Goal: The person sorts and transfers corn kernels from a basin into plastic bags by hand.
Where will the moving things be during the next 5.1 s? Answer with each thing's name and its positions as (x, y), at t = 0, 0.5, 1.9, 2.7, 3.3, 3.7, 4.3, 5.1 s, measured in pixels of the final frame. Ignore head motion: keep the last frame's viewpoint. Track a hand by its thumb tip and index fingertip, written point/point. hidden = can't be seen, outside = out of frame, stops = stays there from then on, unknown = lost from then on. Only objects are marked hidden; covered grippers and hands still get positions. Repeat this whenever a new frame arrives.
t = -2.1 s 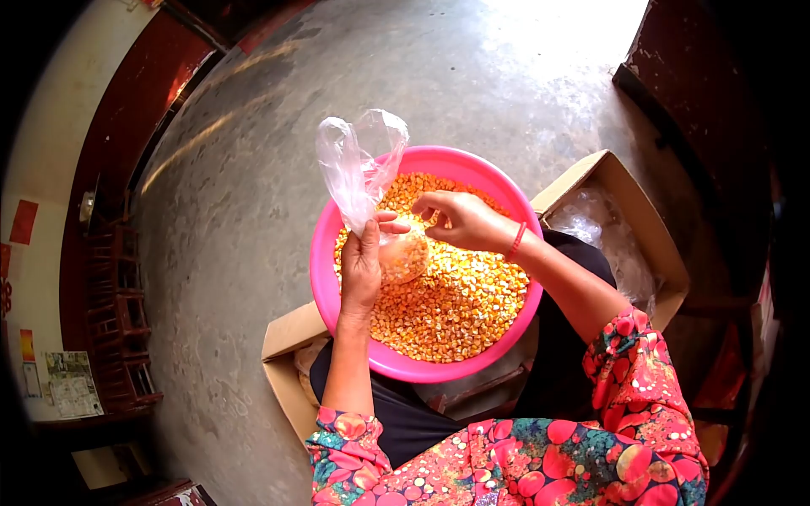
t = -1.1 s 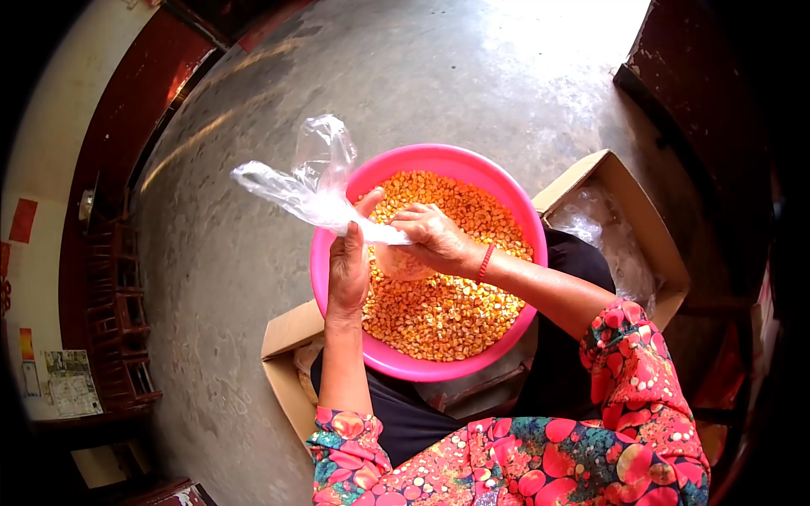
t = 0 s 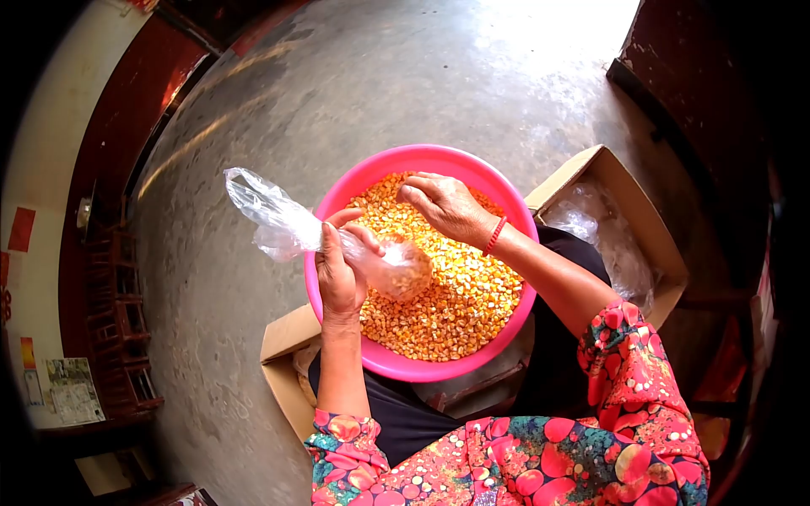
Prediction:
clear plastic bag filled with corn: (367, 257) (261, 352) (313, 422) hidden hidden hidden hidden hidden
left hand: (322, 225)/(355, 211) (201, 354)/(218, 342) (323, 421)/(325, 421) (364, 409)/(364, 409) (359, 402)/(359, 401) (324, 386)/(325, 382) (336, 251)/(339, 238) (379, 267)/(379, 258)
right hand: (404, 190)/(404, 191) (404, 214)/(406, 211) (415, 238)/(413, 236) (420, 243)/(417, 243) (427, 241)/(426, 239) (431, 247)/(430, 246) (439, 257)/(434, 254) (429, 257)/(431, 254)

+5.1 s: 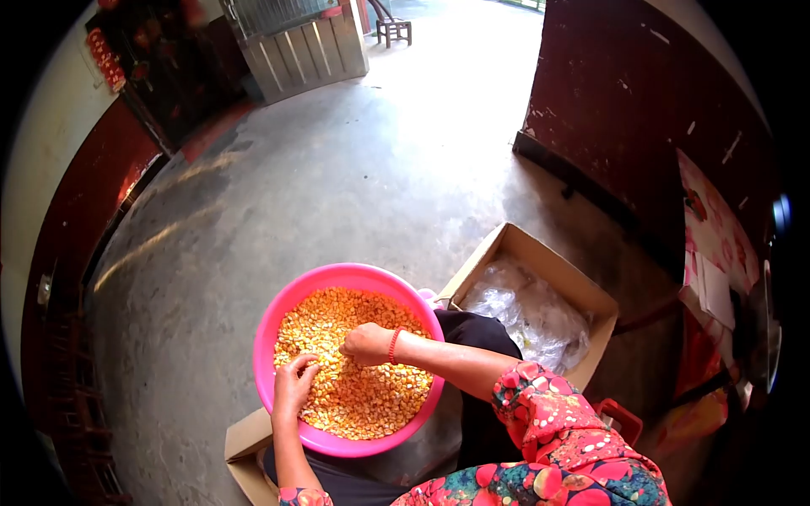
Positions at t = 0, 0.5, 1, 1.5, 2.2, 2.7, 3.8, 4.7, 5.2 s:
thin clear plastic bag: hidden hidden hidden hidden (564, 363) (536, 300) (330, 357) (323, 349) (315, 328)
left hand: (314, 367)/(313, 360) (319, 371)/(314, 358) (318, 369)/(314, 360) (318, 369)/(312, 358) (319, 368)/(312, 357) (320, 369)/(314, 358) (314, 358)/(313, 354) (303, 356)/(297, 333) (277, 351)/(279, 352)
right hand: (354, 355)/(355, 352) (348, 341)/(346, 341) (532, 318)/(532, 315) (563, 357)/(564, 351) (563, 349)/(565, 352) (557, 263)/(552, 255) (330, 395)/(330, 394) (317, 329)/(313, 324) (349, 270)/(343, 270)

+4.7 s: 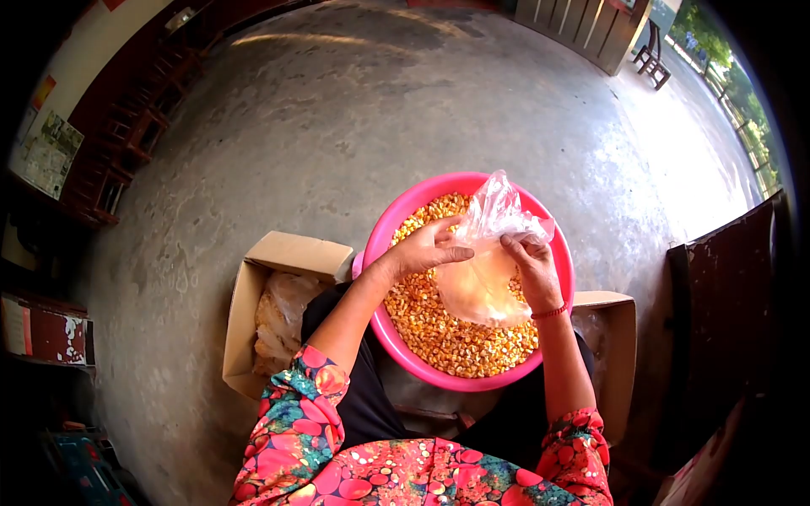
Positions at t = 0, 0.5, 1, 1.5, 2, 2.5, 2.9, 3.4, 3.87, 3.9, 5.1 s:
thin clear plastic bag: (489, 259) (498, 236) (468, 259) (510, 232) (503, 239) (463, 234) (495, 222) (474, 249) (495, 242) (492, 242) (479, 255)
left hand: (471, 249)/(469, 222) (446, 221)/(443, 222) (451, 209)/(458, 216) (424, 189)/(428, 190) (486, 259)/(479, 202) (418, 204)/(429, 187) (454, 244)/(455, 233) (451, 218)/(470, 230) (461, 246)/(457, 229) (462, 243)/(459, 227) (456, 235)/(465, 227)
right hand: (504, 240)/(501, 231) (566, 222)/(561, 217) (525, 233)/(514, 231) (592, 221)/(582, 203) (454, 270)/(452, 253) (484, 254)/(490, 235) (520, 243)/(543, 208) (486, 265)/(500, 227) (520, 252)/(525, 259) (514, 255)/(518, 260) (485, 257)/(488, 239)

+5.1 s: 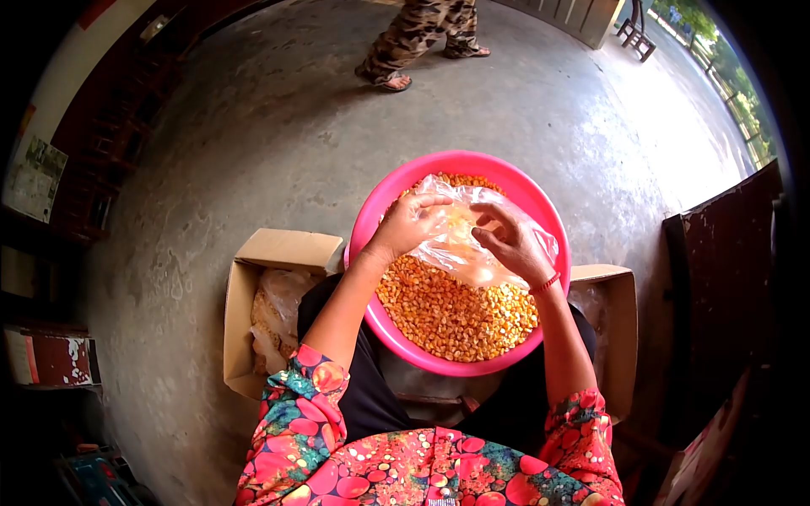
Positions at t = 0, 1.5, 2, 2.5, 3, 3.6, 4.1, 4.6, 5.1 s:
thin clear plastic bag: (468, 235) (464, 219) (476, 210) (478, 204) (486, 226) (479, 228) stops
left hand: (443, 217)/(452, 208) (419, 221)/(428, 188) (429, 203)/(430, 182) (424, 196)/(423, 179) (440, 225)/(442, 192) (447, 247)/(448, 200) (440, 231)/(459, 200) (436, 225)/(435, 191) (427, 223)/(433, 218)
right hand: (475, 237)/(477, 219) (499, 213)/(495, 179) (466, 263)/(464, 261) (439, 281)/(433, 268) (424, 303)/(431, 300) (503, 193)/(494, 205) (485, 214)/(475, 215) (425, 318)/(414, 305) (422, 316)/(427, 311)

